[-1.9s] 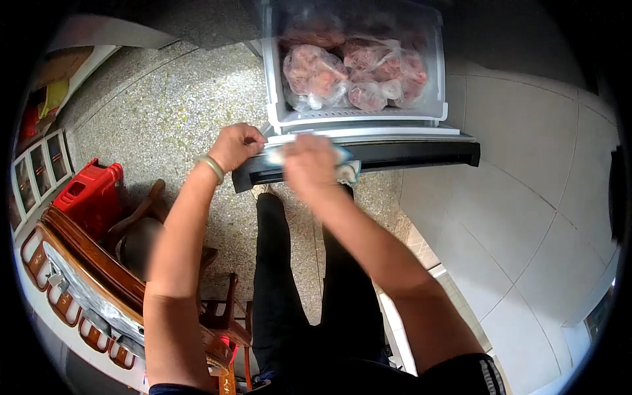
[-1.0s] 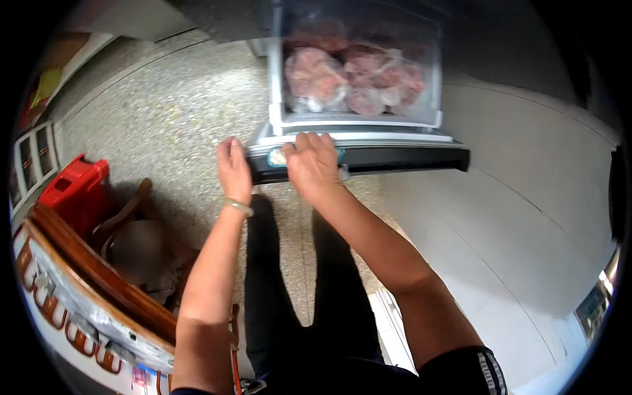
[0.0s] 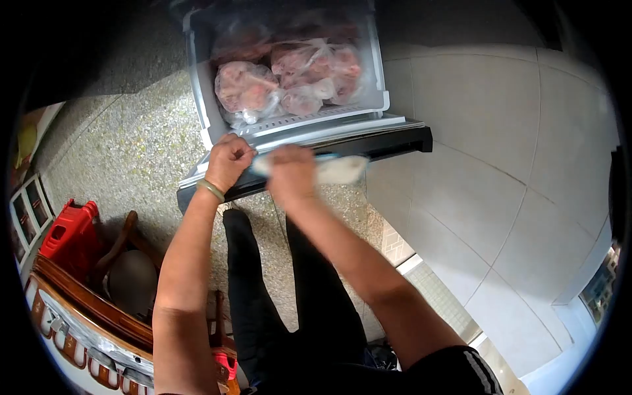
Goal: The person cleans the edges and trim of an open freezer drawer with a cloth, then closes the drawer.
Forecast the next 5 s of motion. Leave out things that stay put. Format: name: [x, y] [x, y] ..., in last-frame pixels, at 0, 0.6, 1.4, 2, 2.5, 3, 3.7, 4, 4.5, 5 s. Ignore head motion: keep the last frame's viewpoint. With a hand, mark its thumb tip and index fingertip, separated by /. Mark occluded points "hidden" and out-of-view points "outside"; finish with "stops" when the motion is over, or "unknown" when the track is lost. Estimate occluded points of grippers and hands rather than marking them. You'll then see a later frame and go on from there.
white cloth with blue trim: [321, 168] [351, 144] [297, 169] [402, 147] [397, 145] [377, 147] [334, 161] [397, 167] [379, 138] [384, 165]
left hand: [252, 153]/[245, 154] [253, 153]/[244, 155] [250, 151]/[243, 152] [251, 154]/[244, 154] [329, 136]/[324, 132] stops
right hand: [274, 167]/[275, 160] [356, 149]/[356, 136] [254, 169]/[255, 163] [417, 131]/[413, 128] [407, 138]/[405, 128] [386, 145]/[380, 137] [339, 163]/[331, 148] [412, 163]/[410, 153] [382, 143]/[381, 131] [406, 150]/[408, 143]

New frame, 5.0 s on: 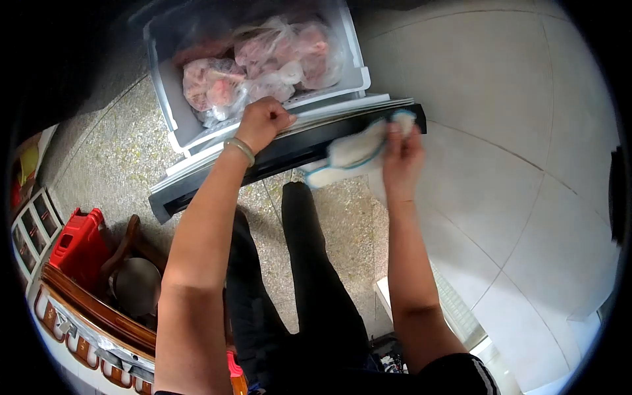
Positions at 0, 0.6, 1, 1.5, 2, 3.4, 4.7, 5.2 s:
white cloth with blue trim: [357, 151] [331, 125] [272, 156] [284, 154] [386, 128] [370, 131] [394, 118] [398, 117]
left hand: [292, 119]/[283, 119] [232, 143]/[227, 140] [229, 142]/[224, 139] [229, 140]/[223, 139] [228, 141]/[224, 139] [231, 142]/[228, 137] [369, 102]/[370, 102] [368, 102]/[369, 101]
right hand: [384, 131]/[387, 122] [337, 134]/[335, 118] [271, 152]/[264, 142] [252, 166]/[240, 148] [403, 116]/[402, 101] [367, 138]/[356, 117] [400, 121]/[395, 102] [408, 115]/[401, 100]

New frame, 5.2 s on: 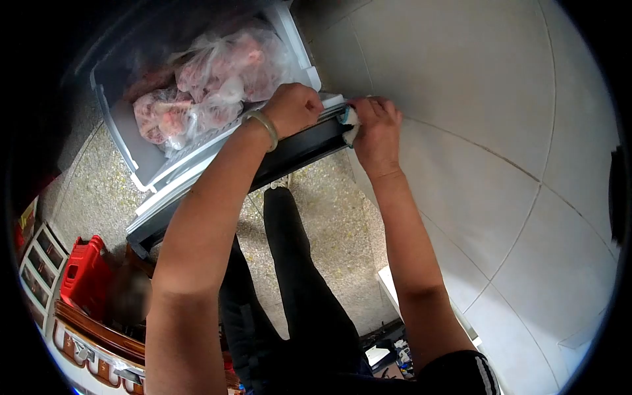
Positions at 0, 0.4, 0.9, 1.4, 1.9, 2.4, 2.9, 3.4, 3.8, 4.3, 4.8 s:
white cloth with blue trim: [351, 124] [357, 122] [343, 122] [327, 131] [290, 157] [352, 135] [351, 130] [335, 158] [355, 183] [431, 157] [359, 107]
left hand: [314, 111]/[317, 109] [310, 115]/[314, 112] [225, 159]/[226, 153] [192, 182]/[189, 177] [189, 179]/[184, 178] stops
right hand: [364, 120]/[351, 104] [373, 119]/[360, 93] [358, 125]/[349, 94] [332, 131]/[329, 101] [300, 150]/[288, 128] [373, 116]/[362, 94] [367, 112]/[366, 96] [345, 159]/[344, 145] [371, 185]/[354, 173] [427, 160]/[430, 147] [379, 119]/[370, 102]

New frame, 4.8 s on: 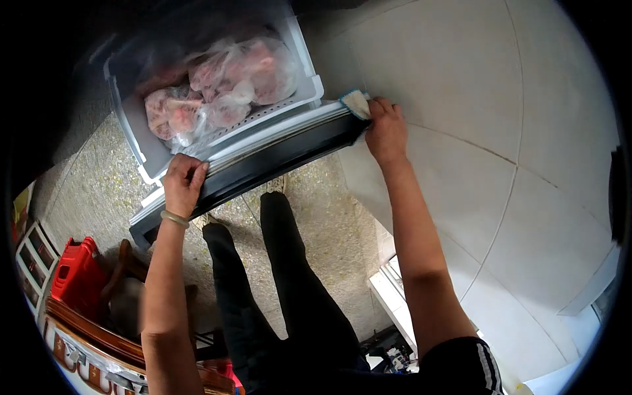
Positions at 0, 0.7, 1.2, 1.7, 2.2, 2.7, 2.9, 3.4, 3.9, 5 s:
white cloth with blue trim: [357, 111] [353, 126] [261, 160] [264, 158] [273, 147] [296, 132] [230, 170] [289, 149] [305, 132] [275, 146]
left hand: [202, 165]/[197, 166] [203, 165]/[196, 166] [202, 165]/[196, 167] [202, 163]/[195, 164] [203, 162]/[197, 162] [166, 192]/[159, 191] [164, 188]/[158, 188] [165, 189]/[159, 189] [171, 193]/[169, 186] [128, 210]/[131, 204]
right hand: [375, 121]/[368, 106] [360, 114]/[360, 110] [242, 169]/[239, 160] [243, 170]/[243, 157] [267, 162]/[264, 150] [298, 144]/[294, 132] [211, 181]/[212, 169] [306, 143]/[290, 133] [321, 140]/[306, 127] [274, 158]/[264, 147]

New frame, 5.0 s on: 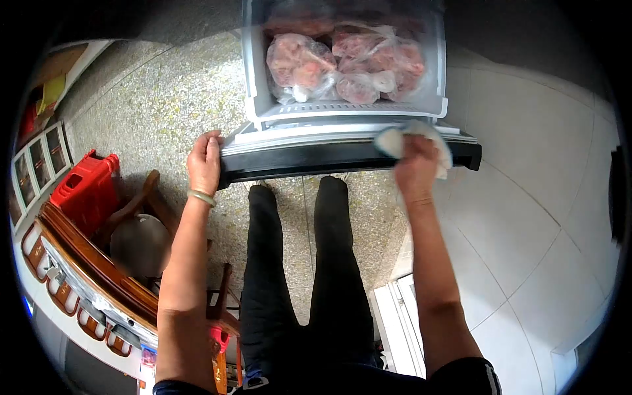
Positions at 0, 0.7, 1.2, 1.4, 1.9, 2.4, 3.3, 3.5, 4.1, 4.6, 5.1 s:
white cloth with blue trim: [413, 144] [306, 145] [255, 160] [219, 160] [215, 214] [181, 149] [240, 115] [192, 132] [220, 134] [209, 185] [230, 215]
left hand: [214, 139]/[218, 134] [196, 154]/[207, 145] [201, 155]/[201, 145] [201, 159]/[196, 148] [224, 230]/[216, 210] [175, 152]/[186, 147] [234, 123]/[237, 123] [184, 127]/[193, 127] [222, 140]/[228, 140] [217, 237]/[218, 217] [192, 222]/[193, 204]
right hand: [407, 154]/[402, 140] [316, 155]/[306, 139] [267, 167]/[253, 149] [222, 168]/[212, 162] [227, 227]/[210, 216] [252, 129]/[256, 122] [252, 130]/[256, 124] [250, 129]/[253, 124] [247, 129]/[254, 126] [253, 130]/[254, 124] [264, 188]/[267, 168]

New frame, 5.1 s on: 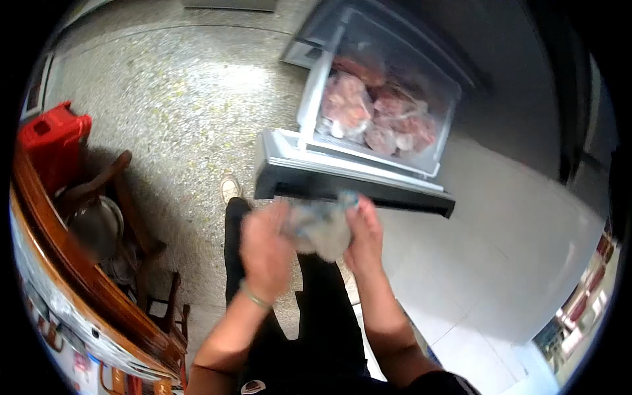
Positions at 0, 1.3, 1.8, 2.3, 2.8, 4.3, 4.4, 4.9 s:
white cloth with blue trim: [320, 227] [471, 182] [461, 226] [450, 183] [441, 183] [331, 67] [332, 69] [321, 116]
left hand: [284, 228]/[287, 210] [278, 148]/[273, 147] [272, 147]/[268, 148] [275, 148]/[269, 148] [270, 148]/[265, 149] [276, 151]/[273, 153] stops
right hand: [351, 209]/[346, 192] [472, 186]/[474, 178] [465, 228]/[467, 216] [453, 177]/[457, 166] [444, 158]/[440, 156] [320, 43]/[332, 31] [324, 46]/[335, 36] [326, 122]/[314, 118]

